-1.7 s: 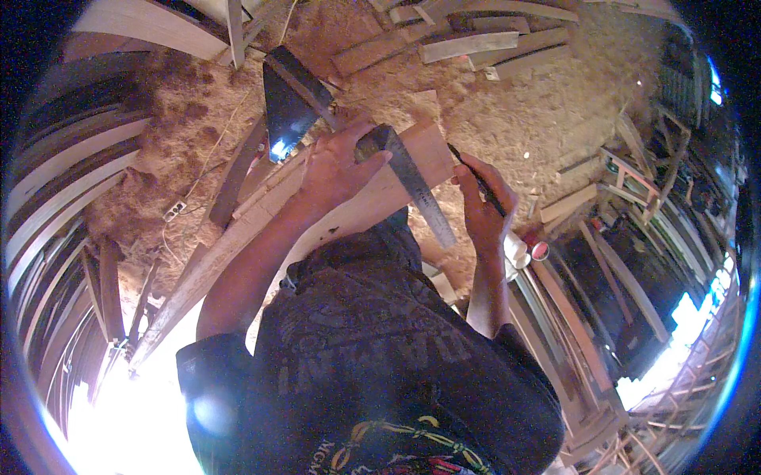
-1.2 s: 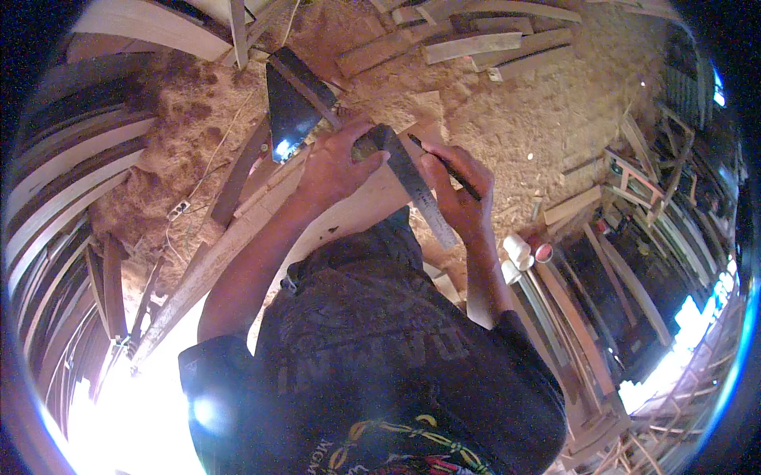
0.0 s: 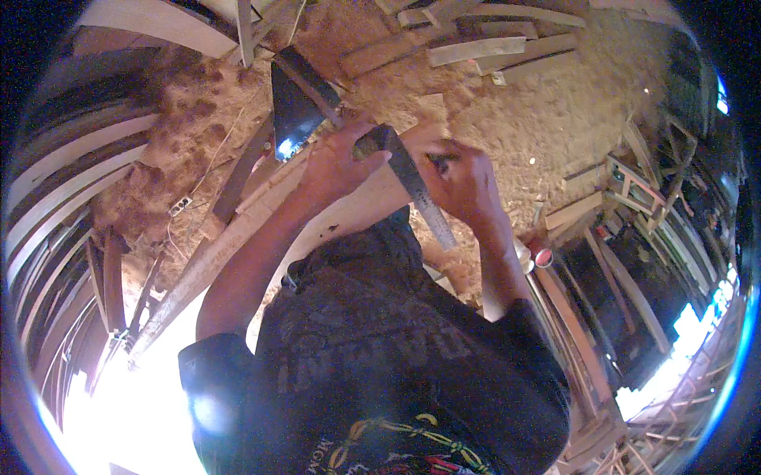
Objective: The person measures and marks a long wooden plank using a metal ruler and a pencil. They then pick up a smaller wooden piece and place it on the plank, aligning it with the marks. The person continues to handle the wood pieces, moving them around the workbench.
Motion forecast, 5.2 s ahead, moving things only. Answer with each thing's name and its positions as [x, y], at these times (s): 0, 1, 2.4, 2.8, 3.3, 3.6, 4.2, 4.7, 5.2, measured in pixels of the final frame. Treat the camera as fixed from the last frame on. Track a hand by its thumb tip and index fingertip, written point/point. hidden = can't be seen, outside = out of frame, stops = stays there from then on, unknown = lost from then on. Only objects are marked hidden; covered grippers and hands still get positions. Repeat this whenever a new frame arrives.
metal try square: [409, 176] [319, 225] [342, 227] [342, 223] [342, 217] [342, 216] [342, 216] [343, 217] [337, 225]
black marking pencil: [438, 163] [422, 218] [410, 216] [408, 206] [378, 214] [372, 216] [364, 236] [359, 223] [389, 230]
left hand: [386, 156]/[373, 120] [288, 212]/[277, 181] [314, 209]/[304, 173] [315, 205]/[303, 169] [319, 201]/[307, 166] [320, 201]/[307, 166] [319, 200]/[307, 166] [321, 200]/[311, 165] [311, 207]/[301, 175]
right hand: [420, 157]/[418, 147] [406, 209]/[406, 199] [393, 207]/[392, 193] [391, 202]/[391, 189] [359, 209]/[358, 198] [355, 209]/[352, 198] [347, 224]/[342, 215] [345, 213]/[338, 203] [374, 224]/[373, 212]

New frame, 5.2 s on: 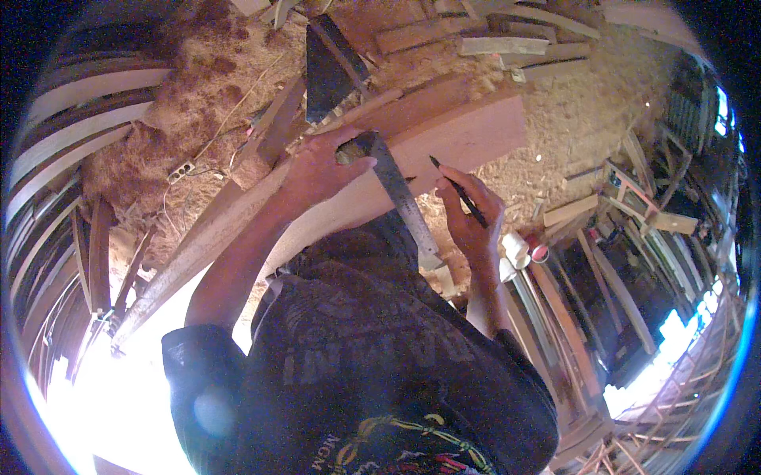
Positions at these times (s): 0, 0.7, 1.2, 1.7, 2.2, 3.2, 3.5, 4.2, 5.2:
metal try square: [396, 185] [399, 179] [399, 179] [399, 179] [399, 179] [397, 178] [399, 178] [219, 163] [229, 359]
black marking pencil: [459, 191] [455, 183] [454, 183] [452, 181] [447, 178] [426, 179] [431, 171] [517, 201] [516, 74]
long wooden plank: [304, 226] [304, 226] [304, 226] [304, 226] [304, 226] [304, 226] [304, 226] [304, 226] [268, 197]
left hand: [370, 163]/[358, 129] [378, 160]/[366, 125] [379, 159]/[366, 124] [379, 157]/[367, 120] [375, 160]/[364, 123] [377, 157]/[364, 122] [377, 158]/[363, 125] [177, 227]/[190, 220] [236, 343]/[246, 339]
right hand: [443, 185]/[444, 171] [442, 175]/[441, 159] [441, 174]/[441, 159] [438, 171]/[438, 156] [430, 170]/[430, 154] [411, 170]/[409, 157] [412, 168]/[407, 154] [508, 185]/[507, 164] [486, 61]/[499, 53]

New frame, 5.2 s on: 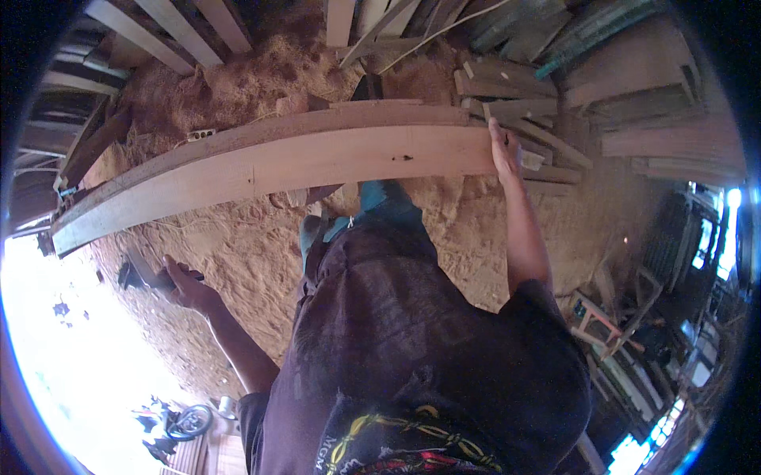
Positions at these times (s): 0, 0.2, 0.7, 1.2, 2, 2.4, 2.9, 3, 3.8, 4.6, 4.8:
metal try square: [147, 272] [180, 269] [240, 228] [256, 184] [255, 186] [262, 203] [233, 241] [223, 254] [359, 195] [335, 169] [335, 166]
black marking pencil: [508, 142] [507, 136] [513, 106] [510, 104] [512, 125] [518, 143] [515, 144] [514, 143] [495, 157] [462, 156] [462, 157]
long wooden plank: [274, 166] [276, 166] [301, 143] [294, 145] [303, 157] [312, 174] [338, 148] [339, 148] [314, 142] stops
left hand: [165, 260]/[175, 267] [198, 257]/[208, 265] [255, 210]/[252, 215] [272, 152]/[256, 171] [276, 162]/[262, 176] [271, 185]/[263, 190] [248, 235]/[245, 230] [241, 244]/[233, 239] [283, 216]/[301, 207] [251, 174]/[276, 161] [248, 172]/[276, 156]
right hand: [487, 121]/[499, 129] [489, 110]/[502, 118] [503, 92]/[498, 98] [499, 96]/[495, 102] [489, 144]/[494, 124] [496, 163]/[498, 138] [500, 165]/[497, 140] [498, 166]/[495, 139] [468, 149]/[466, 140] [433, 150]/[437, 149] [432, 150]/[438, 149]

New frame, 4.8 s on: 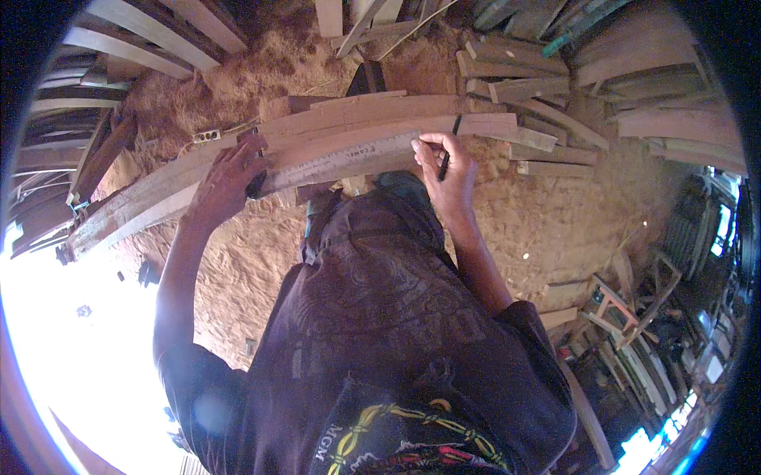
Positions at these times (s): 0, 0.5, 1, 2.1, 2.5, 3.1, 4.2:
metal try square: [319, 167] [319, 164] [319, 161] [322, 155] [322, 156] [251, 253] [243, 304]
black marking pencil: [449, 148] [448, 147] [445, 146] [447, 147] [448, 149] [388, 119] [199, 160]
long wooden plank: [274, 159] [274, 159] [274, 159] [274, 159] [274, 159] [274, 159] [134, 240]
left hand: [239, 179]/[263, 162] [238, 173]/[264, 145] [252, 188]/[266, 141] [269, 181]/[275, 153] [272, 181]/[271, 157] [308, 260]/[296, 269] [244, 285]/[250, 289]
right hand: [417, 143]/[423, 142] [416, 141]/[423, 140] [414, 141]/[421, 140] [414, 141]/[422, 141] [417, 143]/[424, 142] [351, 119]/[347, 105] [205, 185]/[194, 157]

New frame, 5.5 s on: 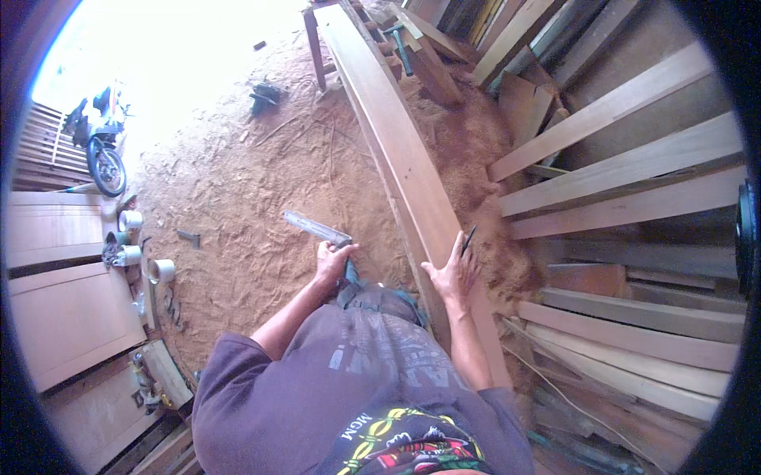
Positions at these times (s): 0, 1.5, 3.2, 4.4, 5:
metal try square: [325, 232] [275, 113] [334, 13] hidden hidden
black marking pencil: [467, 242] [481, 209] [337, 3] hidden hidden
long wooden plank: [426, 208] [445, 195] [426, 238] [426, 238] [419, 211]
small wooden marking gauge: hidden outside outside [379, 157] [415, 296]
left hand: [355, 245]/[342, 242] [299, 124]/[295, 128] outside [325, 167]/[359, 164] [404, 193]/[434, 202]
right hand: [424, 266]/[465, 234] [440, 228]/[463, 219] [326, 8]/[339, 6] [361, 143]/[382, 188] [421, 308]/[420, 325]

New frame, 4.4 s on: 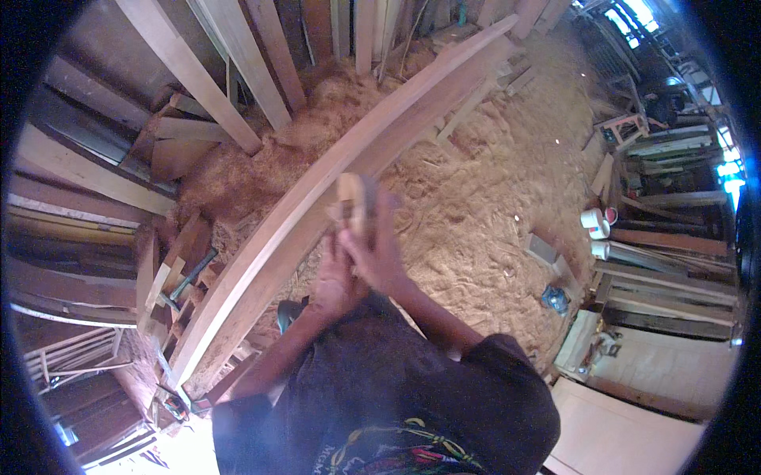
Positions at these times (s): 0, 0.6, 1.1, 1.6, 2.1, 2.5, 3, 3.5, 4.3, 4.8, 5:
long wooden plank: [327, 170] [350, 175] [363, 169] [360, 171] [359, 169] [368, 165] [362, 165] [363, 164] [361, 159] [364, 152] [355, 161]
small wooden marking gauge: [354, 204] [449, 125] [436, 89] [421, 102] [406, 125] [425, 104] [404, 127] [480, 112] [399, 82] [393, 85] [371, 104]
left hand: [372, 267]/[353, 235] [341, 194]/[334, 166] [347, 205]/[344, 175] [347, 206]/[343, 174] [349, 194]/[345, 172] [345, 196]/[345, 175] [342, 199]/[341, 177] [344, 194]/[341, 174] [354, 182]/[321, 178] [348, 182]/[311, 177] [348, 187]/[306, 181]
right hand: [345, 233]/[377, 191] [447, 123]/[454, 122] [431, 97]/[447, 96] [411, 110]/[429, 112] [396, 136]/[419, 135] [420, 106]/[438, 106] [398, 127]/[418, 126] [500, 111]/[496, 105] [414, 100]/[382, 93] [398, 111]/[361, 104] [389, 119]/[354, 111]

